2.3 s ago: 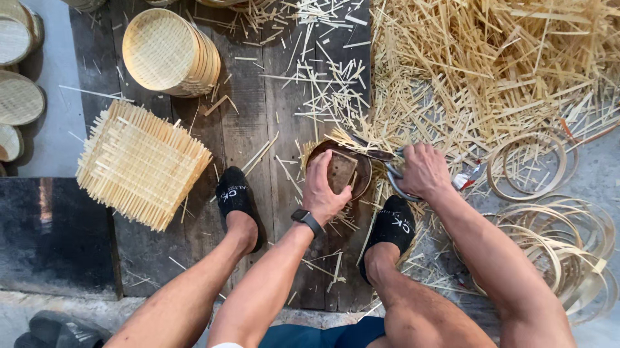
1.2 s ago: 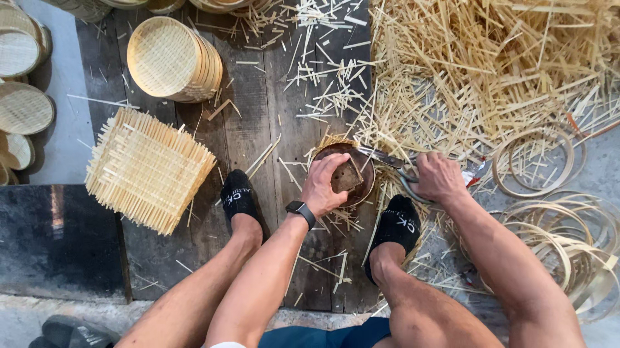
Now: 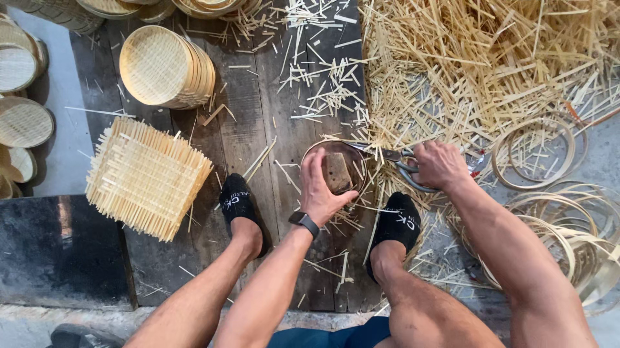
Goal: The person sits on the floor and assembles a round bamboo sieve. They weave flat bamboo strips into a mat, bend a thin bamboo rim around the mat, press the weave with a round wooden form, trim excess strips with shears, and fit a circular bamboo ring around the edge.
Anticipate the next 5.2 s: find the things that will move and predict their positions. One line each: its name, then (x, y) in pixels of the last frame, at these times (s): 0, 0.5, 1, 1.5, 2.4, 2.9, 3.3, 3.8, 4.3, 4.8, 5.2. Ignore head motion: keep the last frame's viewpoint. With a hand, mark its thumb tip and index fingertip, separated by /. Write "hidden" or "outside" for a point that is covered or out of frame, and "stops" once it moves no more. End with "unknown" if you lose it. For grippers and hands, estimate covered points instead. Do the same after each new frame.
metal shears: (399, 159) (400, 154) (443, 133) stops
round wooden form: (336, 171) (335, 171) (349, 174) (361, 173) (347, 167) (345, 173) (357, 179) (367, 197) (333, 189) (314, 179) (315, 177)
round woven bamboo sieve: (334, 171) (334, 171) (346, 174) (351, 174) (347, 166) (339, 153) (355, 152) (310, 160) (250, 88) (144, 47) (121, 47)
left hand: (351, 194)/(322, 150) (340, 196)/(336, 152) (335, 144)/(332, 142) (335, 142)/(329, 136) (328, 181)/(333, 177) (328, 181)/(326, 170) (349, 166)/(345, 150) (296, 142)/(288, 139) (262, 140)/(269, 124) (180, 80)/(180, 72) (166, 80)/(167, 75)
right hand: (408, 165)/(424, 154) (421, 164)/(427, 164) (385, 171)/(390, 168) (379, 162)/(384, 165) (373, 177)/(369, 181) (381, 169)/(374, 156) (359, 177)/(361, 163) (405, 196)/(383, 185) (407, 183)/(385, 172) (399, 182)/(379, 182) (401, 182)/(382, 182)

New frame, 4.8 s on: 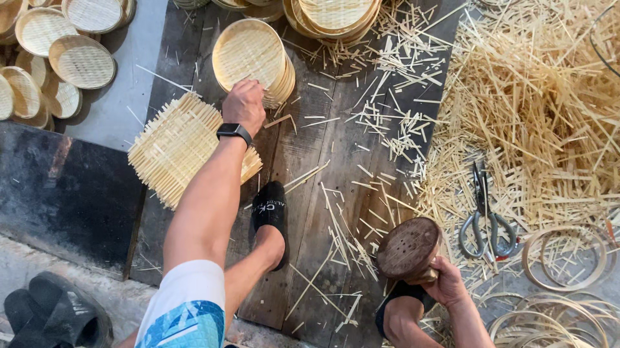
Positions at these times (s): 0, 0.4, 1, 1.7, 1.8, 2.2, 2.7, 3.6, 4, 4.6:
round wooden form: (410, 248) (411, 247) (416, 250) (378, 239) (376, 239) (380, 260) (380, 260) hidden hidden hidden
round woven bamboo sieve: (248, 55) (228, 49) (248, 58) (244, 63) stops
woven bamboo mat: (187, 148) (187, 148) (187, 148) (187, 148) (187, 148) (192, 147) (363, 188) (378, 220) stops
thin bamboo ring: (564, 258) (564, 258) (564, 258) (564, 258) (564, 258) (564, 258) (564, 258) (564, 258) (571, 275) outside
left hand: (262, 91)/(265, 84) (250, 87)/(253, 83) (255, 94)/(260, 94) (344, 190)/(340, 171) (295, 172)/(291, 143) (221, 171)/(213, 161) (346, 225)/(357, 208) (338, 209)/(333, 194) (315, 202)/(287, 174) (406, 232)/(404, 211)
right hand: (431, 251)/(409, 243) (433, 251)/(413, 244) (433, 253)/(411, 243) (404, 214)/(399, 211) (408, 221)/(399, 219) (415, 229)/(406, 227) (446, 223)/(417, 218) (405, 227)/(409, 218) (512, 255)/(533, 254) (610, 292)/(612, 290)

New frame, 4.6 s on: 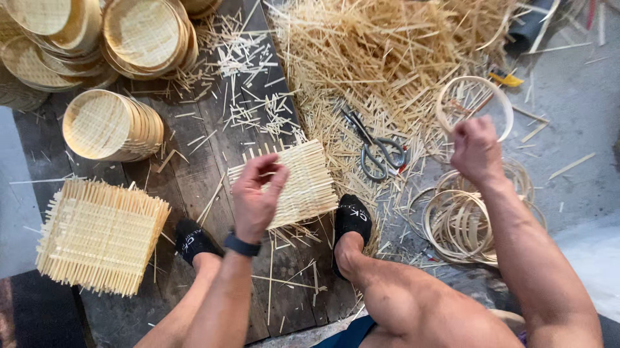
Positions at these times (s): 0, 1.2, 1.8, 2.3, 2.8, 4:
thin bamboo ring: (474, 110) (347, 215) (304, 213) hidden hidden outside
thin bamboo ring: hidden hidden hidden (449, 169) (449, 169) (320, 202)
left hand: (284, 173)/(275, 159) (279, 164)/(305, 181) (225, 150)/(274, 173) (154, 167)/(209, 173) (142, 200)/(178, 187) (272, 168)/(295, 176)
right hand: (459, 136)/(460, 133) (316, 185)/(311, 170) (268, 181)/(262, 167) (281, 244)/(269, 168) (402, 67)/(424, 20) (304, 176)/(300, 157)

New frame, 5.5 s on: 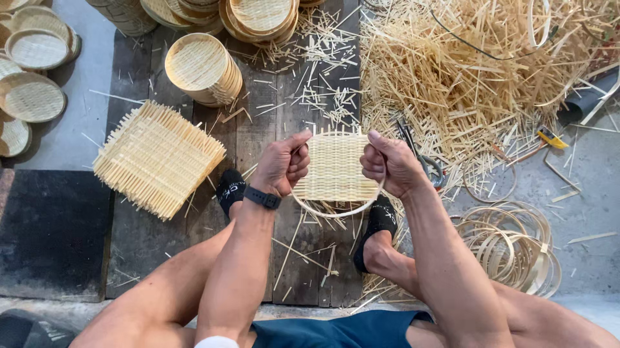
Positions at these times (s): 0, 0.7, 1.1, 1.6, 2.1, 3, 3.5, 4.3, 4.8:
metal shears: (418, 158) (418, 158) (418, 158) (418, 158) (418, 158) (418, 158) (418, 158) (414, 160) (411, 178)
left hand: (304, 133)/(297, 152) (306, 149)/(304, 149) (306, 166)/(302, 163) (306, 166)/(301, 161) (308, 168)/(304, 165) (333, 145)/(333, 147) (332, 146)/(330, 150) (331, 205)/(342, 199) (345, 189)/(338, 155)
right hand: (373, 133)/(377, 156) (369, 157)/(371, 154) (359, 167)/(363, 160) (360, 166)/(363, 161) (361, 168)/(365, 162) (322, 208)/(320, 173) (342, 150)/(343, 155) (416, 189)/(424, 177) (408, 198)/(408, 187)

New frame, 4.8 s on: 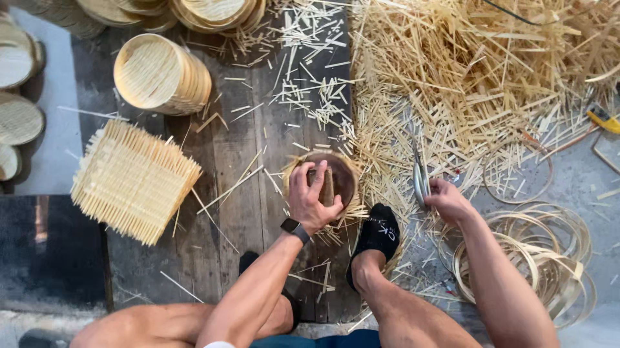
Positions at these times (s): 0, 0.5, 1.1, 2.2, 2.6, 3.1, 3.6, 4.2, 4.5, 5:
metal shears: (419, 174) (364, 196) (377, 182) (376, 183) (383, 190) (391, 187) (381, 179) (379, 175) stops
left hand: (338, 198)/(326, 162) (335, 197)/(317, 157) (338, 201)/(337, 164) (349, 194)/(312, 168) (352, 194)/(313, 170) (351, 197)/(316, 169) (345, 206)/(332, 166) (340, 201)/(324, 162) (337, 201)/(334, 164) (324, 207)/(336, 168)
right hand: (416, 198)/(417, 182) (356, 212)/(364, 218) (385, 197)/(405, 184) (374, 201)/(402, 181) (381, 207)/(406, 183) (393, 200)/(416, 189) (387, 191)/(410, 177) (386, 185)/(407, 177) (381, 185)/(401, 169) (383, 182)/(398, 171)

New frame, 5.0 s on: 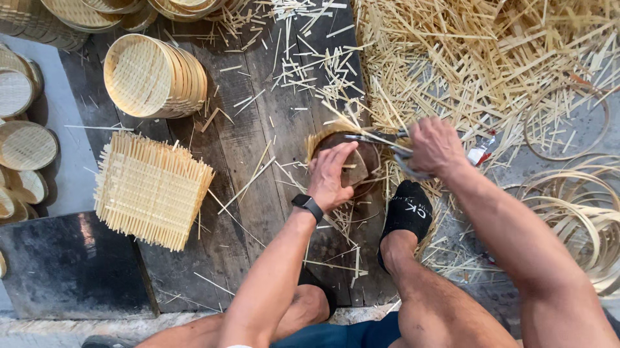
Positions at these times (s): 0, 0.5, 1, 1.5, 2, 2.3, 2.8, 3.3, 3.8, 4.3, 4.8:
metal shears: (398, 144) (398, 145) (401, 144) (406, 145) (411, 137) (449, 115) stops
round wooden form: (349, 163) (348, 165) (346, 166) (346, 165) (350, 165) (350, 169) (354, 174) (351, 170) (350, 161) (354, 164) (404, 163)
woven bamboo mat: (346, 161) (345, 163) (344, 166) (345, 165) (350, 165) (350, 168) (354, 172) (351, 169) (351, 162) (337, 152) (325, 154)
thin bamboo ring: (347, 163) (346, 164) (344, 166) (345, 165) (350, 165) (350, 168) (354, 172) (351, 169) (351, 162) (337, 152) (325, 154)
left hand: (346, 188)/(354, 145) (337, 194)/(359, 156) (351, 187)/(330, 141) (361, 184)/(315, 140) (363, 188)/(338, 137) (337, 133)/(329, 128) (349, 135)/(342, 136) (323, 160)/(319, 155) (322, 178)/(329, 171) (326, 171)/(323, 157) (292, 137)/(303, 143)
right hand: (407, 151)/(423, 137) (416, 146)/(426, 135) (413, 151)/(429, 138) (422, 151)/(435, 141) (422, 150)/(441, 149) (427, 151)/(434, 138) (379, 161)/(381, 160) (379, 171)/(377, 173) (377, 173)/(372, 178) (377, 163)/(393, 143) (430, 162)/(408, 148)

